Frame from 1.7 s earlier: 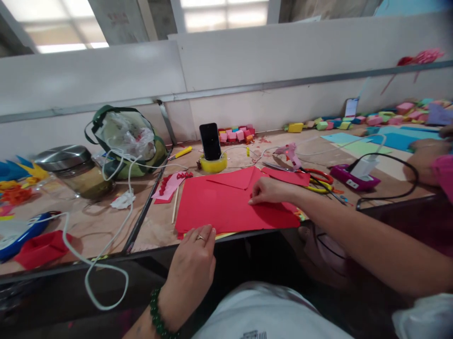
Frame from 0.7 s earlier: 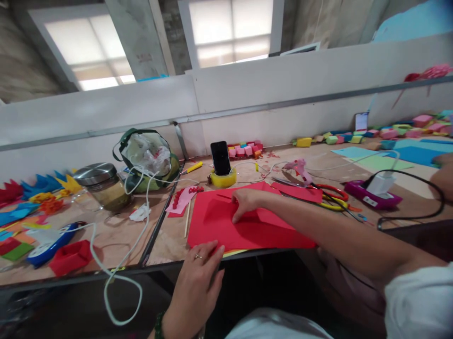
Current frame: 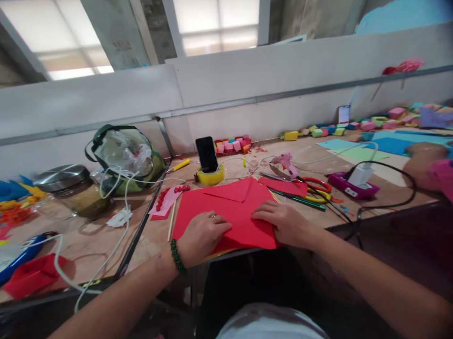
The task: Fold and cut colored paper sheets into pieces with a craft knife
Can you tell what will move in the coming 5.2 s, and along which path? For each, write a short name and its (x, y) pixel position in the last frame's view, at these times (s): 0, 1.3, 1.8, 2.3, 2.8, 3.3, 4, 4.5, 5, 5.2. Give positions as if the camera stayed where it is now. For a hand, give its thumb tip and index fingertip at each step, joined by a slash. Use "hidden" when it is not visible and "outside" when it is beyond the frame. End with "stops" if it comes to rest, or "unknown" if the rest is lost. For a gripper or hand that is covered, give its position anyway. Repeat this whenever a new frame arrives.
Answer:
folded red paper piece: (244, 228) (240, 215) (242, 216) (242, 216) (244, 216) (244, 217) (245, 217) (246, 218) stops
left hand: (220, 227)/(233, 226) (227, 214)/(213, 224) (228, 215)/(214, 225) (227, 214)/(213, 223) (228, 216)/(217, 224) (227, 219)/(216, 226) (227, 220)/(215, 226) (226, 220)/(216, 226) (228, 228)/(241, 227) (228, 229)/(242, 226)
right hand: (271, 220)/(253, 220) (256, 216)/(274, 223) (260, 216)/(274, 226) (260, 218)/(274, 227) (264, 219)/(277, 231) (264, 221)/(276, 231) (266, 223)/(279, 233) (265, 224)/(278, 233) (256, 233)/(245, 229) (258, 237)/(248, 232)

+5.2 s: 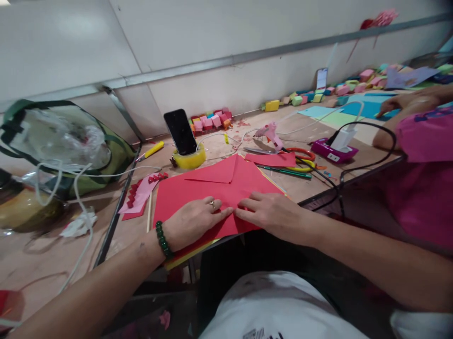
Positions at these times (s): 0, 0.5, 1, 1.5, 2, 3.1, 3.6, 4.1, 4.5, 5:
folded red paper piece: (232, 202) (236, 202) (237, 200) (234, 193) (228, 193) (217, 209) (226, 201) (225, 202) (233, 208) (237, 206)
green craft knife: (289, 172) (289, 172) (289, 172) (289, 172) (289, 172) (289, 172) (289, 172) (289, 184) (289, 196) (285, 206)
left hand: (216, 214)/(230, 208) (196, 219)/(213, 216) (221, 211)/(226, 206) (217, 191)/(216, 196) (210, 189)/(208, 192) (191, 247)/(198, 228) (232, 208)/(224, 189) (231, 211)/(220, 190) (232, 204)/(228, 196) (233, 202)/(235, 179)
right hand: (249, 217)/(237, 214) (277, 216)/(263, 222) (266, 206)/(248, 198) (255, 173)/(251, 158) (255, 172)/(253, 155) (270, 208)/(251, 210) (299, 175)/(297, 175) unknown

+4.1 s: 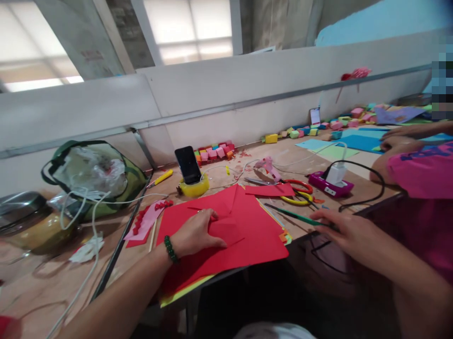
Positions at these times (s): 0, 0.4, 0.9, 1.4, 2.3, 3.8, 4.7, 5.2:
folded red paper piece: (223, 234) (230, 241) (233, 239) (235, 242) (233, 244) (236, 241) (237, 244) (233, 241)
green craft knife: (284, 218) (281, 233) (274, 240) (262, 240) (253, 241) (250, 236) (244, 242) (251, 242)
left hand: (228, 244)/(219, 221) (228, 236)/(226, 227) (230, 234)/(232, 210) (234, 244)/(245, 229) (235, 244)/(246, 229) (229, 245)/(243, 228) (231, 248)/(246, 237) (231, 253)/(238, 224)

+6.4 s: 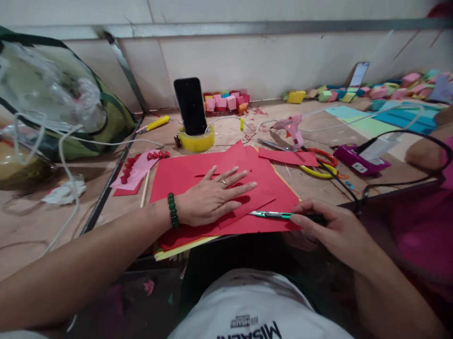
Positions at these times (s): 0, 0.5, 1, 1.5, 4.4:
folded red paper piece: (244, 201) (246, 202) (245, 202) (245, 203) (233, 197)
green craft knife: (280, 216) (278, 222) (271, 224) (263, 230) hidden
bunch of red paper strips: (288, 157) (288, 157) (288, 157) (288, 157) (144, 159)
left hand: (240, 203)/(254, 185) (239, 208)/(254, 196) unknown
right hand: (291, 215)/(293, 218) (293, 223)/(298, 229) (287, 225)/(290, 231) (278, 233)/(283, 238) (240, 187)/(236, 175)

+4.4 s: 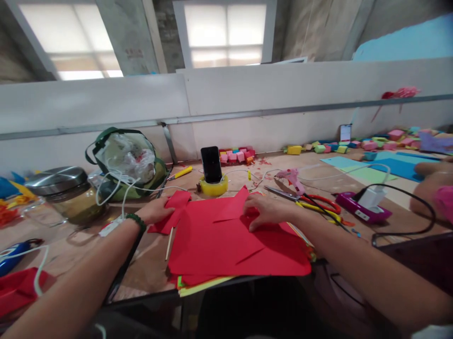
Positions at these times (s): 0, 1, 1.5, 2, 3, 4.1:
folded red paper piece: (244, 240) (243, 228) (245, 224) (245, 225) (250, 209) hidden
bunch of red paper strips: (176, 202) (193, 209) (197, 209) (191, 204) (169, 212) (169, 212)
stack of large red paper sheets: (225, 243) (225, 243) (225, 243) (225, 243) (225, 243) (250, 236)
left hand: (176, 209)/(176, 203) (198, 214)/(193, 198) (200, 211)/(192, 202) (193, 205)/(192, 200) (250, 210)/(243, 208) (245, 238)/(243, 205)
right hand: (250, 230)/(246, 219) (248, 219)/(250, 196) (249, 212)/(251, 207) (251, 211)/(251, 203) (249, 197)/(248, 189) (293, 233)/(286, 237)

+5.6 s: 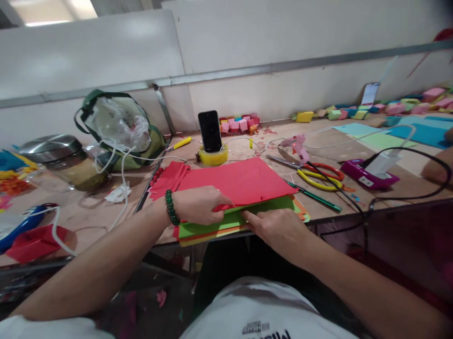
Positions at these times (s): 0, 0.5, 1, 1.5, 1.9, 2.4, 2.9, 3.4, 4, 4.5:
lime green paper sheet: (234, 218) (229, 215) (229, 208) (229, 201) (229, 195) (229, 197) (237, 203) (239, 196) (260, 166) (257, 181)
stack of large red paper sheets: (234, 184) (233, 179) (225, 185) (228, 209) stops
left hand: (220, 212)/(230, 212) (222, 204)/(223, 208) (225, 212)/(229, 218) (246, 246)/(257, 239) (202, 224)/(218, 222) (224, 218)/(228, 222) (207, 208)/(199, 218) (204, 201)/(195, 192) (226, 162)/(225, 154) (225, 169)/(227, 171)

